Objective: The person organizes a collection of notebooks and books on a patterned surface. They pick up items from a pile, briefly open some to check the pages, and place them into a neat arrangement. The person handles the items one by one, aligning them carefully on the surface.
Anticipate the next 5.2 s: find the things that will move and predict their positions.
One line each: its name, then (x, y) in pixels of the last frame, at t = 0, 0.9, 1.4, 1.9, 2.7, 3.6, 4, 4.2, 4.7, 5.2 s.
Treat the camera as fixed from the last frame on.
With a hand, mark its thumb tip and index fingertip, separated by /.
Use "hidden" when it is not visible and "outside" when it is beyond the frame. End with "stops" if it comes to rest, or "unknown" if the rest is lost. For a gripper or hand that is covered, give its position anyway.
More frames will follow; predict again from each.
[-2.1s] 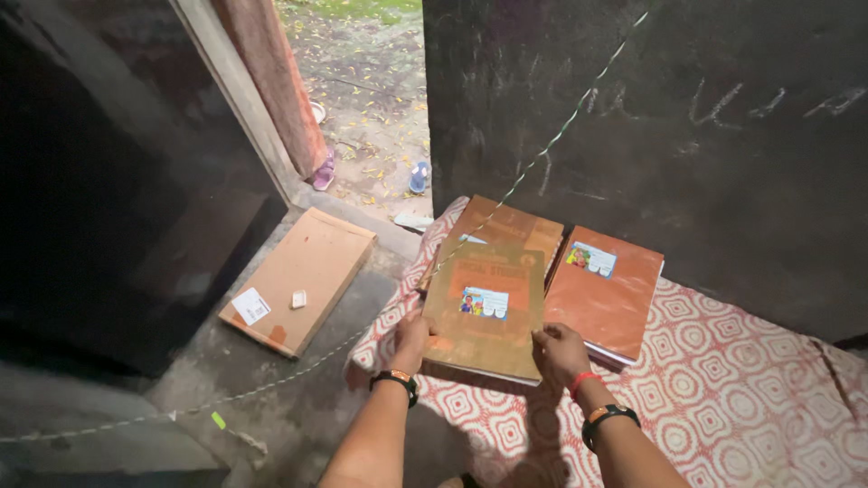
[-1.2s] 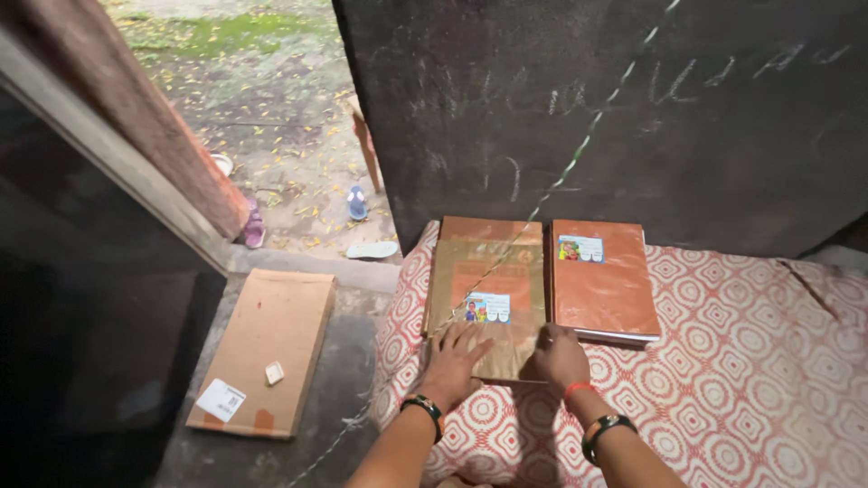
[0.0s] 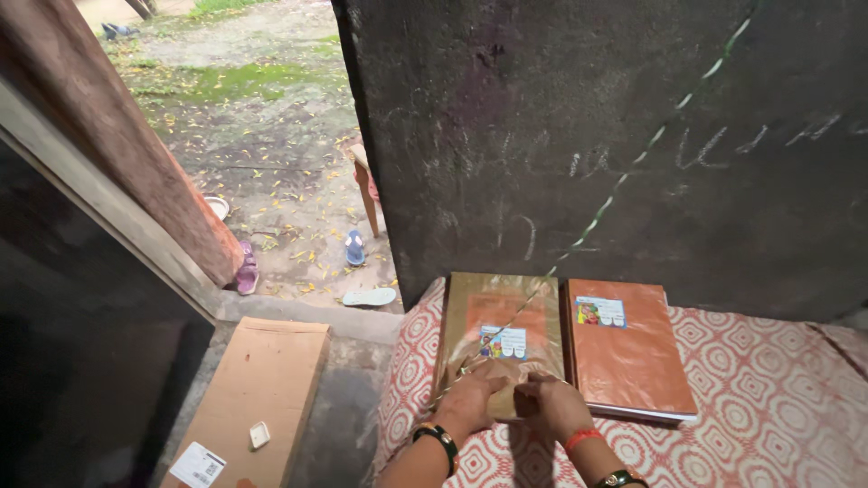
left hand: (488, 423)/(509, 380) (489, 408)/(489, 370) (500, 396)/(498, 337) (504, 393)/(494, 327) (500, 394)/(500, 323) (513, 414)/(490, 348) (514, 414)/(492, 350) (511, 389)/(497, 361) (587, 413)/(585, 404) (754, 476)/(754, 465)
right hand: (525, 412)/(516, 389) (505, 398)/(512, 383) (506, 365)/(519, 355) (517, 328)/(544, 305) (511, 329)/(528, 305) (520, 373)/(534, 350) (525, 384)/(532, 356) (537, 414)/(531, 386) (647, 439)/(647, 420) outside

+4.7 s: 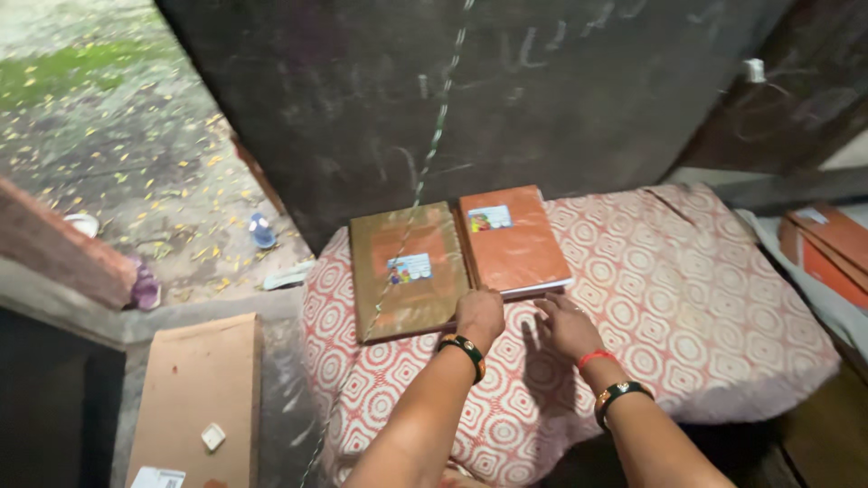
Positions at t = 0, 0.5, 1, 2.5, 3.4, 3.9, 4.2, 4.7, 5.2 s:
large tan covered notebook: hidden (806, 255) (806, 255) (806, 255) (841, 274) (828, 254) (807, 242) (704, 273) (622, 302)
bright red-orange notebook: (830, 275) (830, 275) (830, 275) (830, 275) (858, 288) outside stops
left hand: (491, 311)/(490, 305) (618, 320)/(619, 312) (784, 373)/(779, 361) (813, 293)/(810, 274) (854, 277)/(851, 280) (823, 250)/(816, 244) (786, 266)/(771, 231) (687, 318)/(667, 281) (607, 374)/(580, 336)
right hand: (539, 317)/(538, 303) (691, 358)/(688, 330) (852, 420)/(850, 391) (848, 320)/(839, 309) (865, 301)/(855, 313) (846, 278)/(835, 291) (852, 269)/(844, 261) (762, 295)/(751, 264) (689, 312)/(669, 279)

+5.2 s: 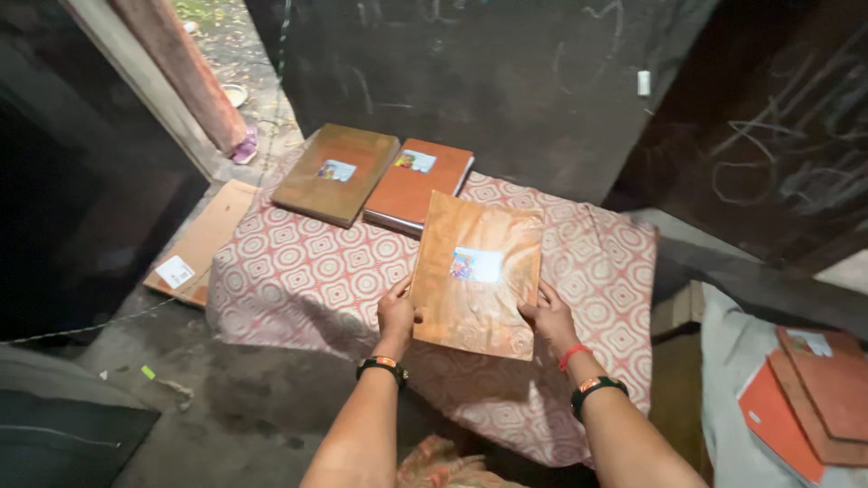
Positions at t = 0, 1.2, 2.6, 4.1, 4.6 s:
large tan covered notebook: (476, 274) (356, 216) (348, 177) (350, 181) (355, 181)
left hand: (413, 307)/(413, 272) (311, 236)/(309, 226) (317, 232)/(342, 207) (365, 231)/(379, 212) (363, 228)/(381, 214)
right hand: (520, 304)/(532, 278) (395, 235)/(410, 223) (373, 244)/(375, 224) (380, 228)/(395, 200) (379, 215)/(398, 170)

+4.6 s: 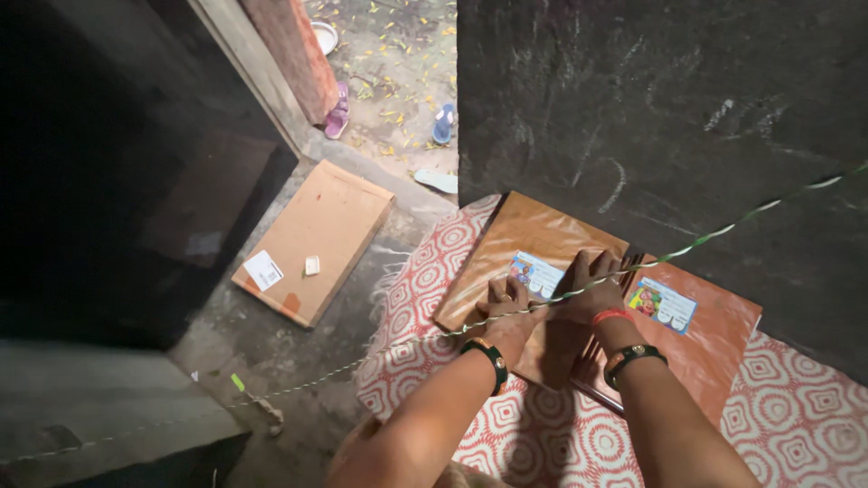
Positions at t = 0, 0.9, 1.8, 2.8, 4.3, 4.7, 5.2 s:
left hand: (517, 319)/(542, 299) (526, 348)/(550, 308) (549, 369)/(579, 367) outside outside outside outside
right hand: (549, 314)/(586, 250) (559, 317)/(579, 295) (589, 410)/(612, 385) outside outside outside outside

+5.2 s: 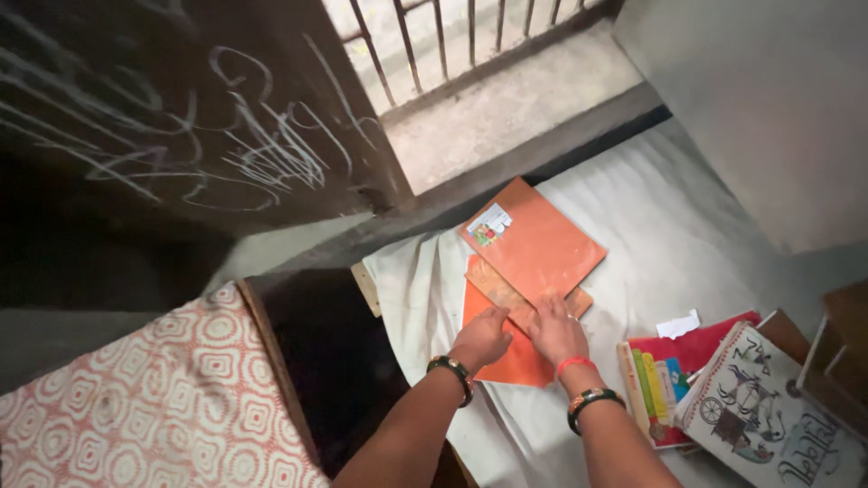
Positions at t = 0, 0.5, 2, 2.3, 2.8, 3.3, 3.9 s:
orange covered notebook with cartoon label: (533, 243) (529, 261) (379, 335) (250, 395) outside outside outside
left hand: (508, 333)/(505, 308) (511, 304)/(492, 297) (312, 381)/(319, 352) (164, 478)/(169, 446) outside outside outside
right hand: (534, 325)/(543, 304) (525, 344)/(519, 327) (425, 365)/(428, 347) (305, 416)/(309, 395) outside/(154, 463) outside/(71, 470) outside

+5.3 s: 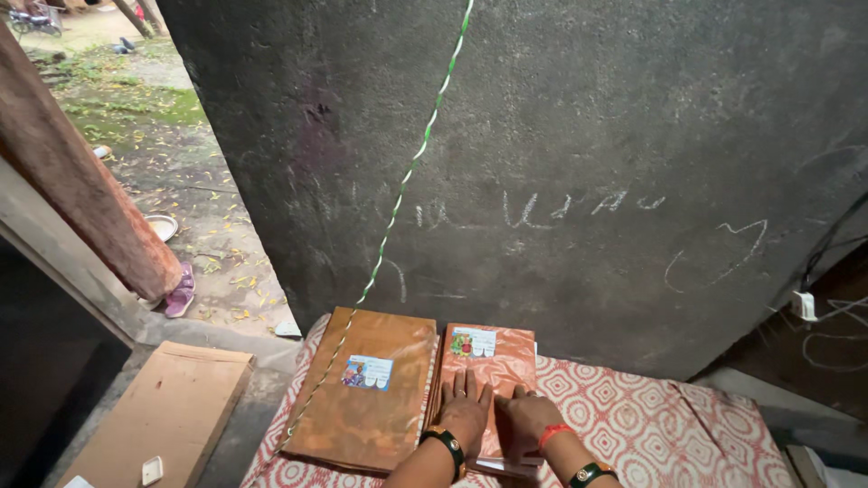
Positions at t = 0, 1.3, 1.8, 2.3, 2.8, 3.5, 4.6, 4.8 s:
orange covered notebook with cartoon label: (486, 390) (508, 389) (508, 395) (508, 392) (510, 395) (493, 400) stops
left hand: (465, 451)/(486, 381) (509, 429)/(510, 388) (511, 418)/(504, 379) (512, 412)/(495, 367) (492, 380)/(453, 348) (501, 399)/(485, 363) (550, 442)/(531, 401) (602, 459)/(584, 415)
right hand: (518, 464)/(501, 403) (516, 428)/(517, 401) (510, 402)/(513, 373) (515, 397)/(535, 365) (544, 380)/(545, 365) (508, 397)/(520, 369) outside/(619, 471) outside

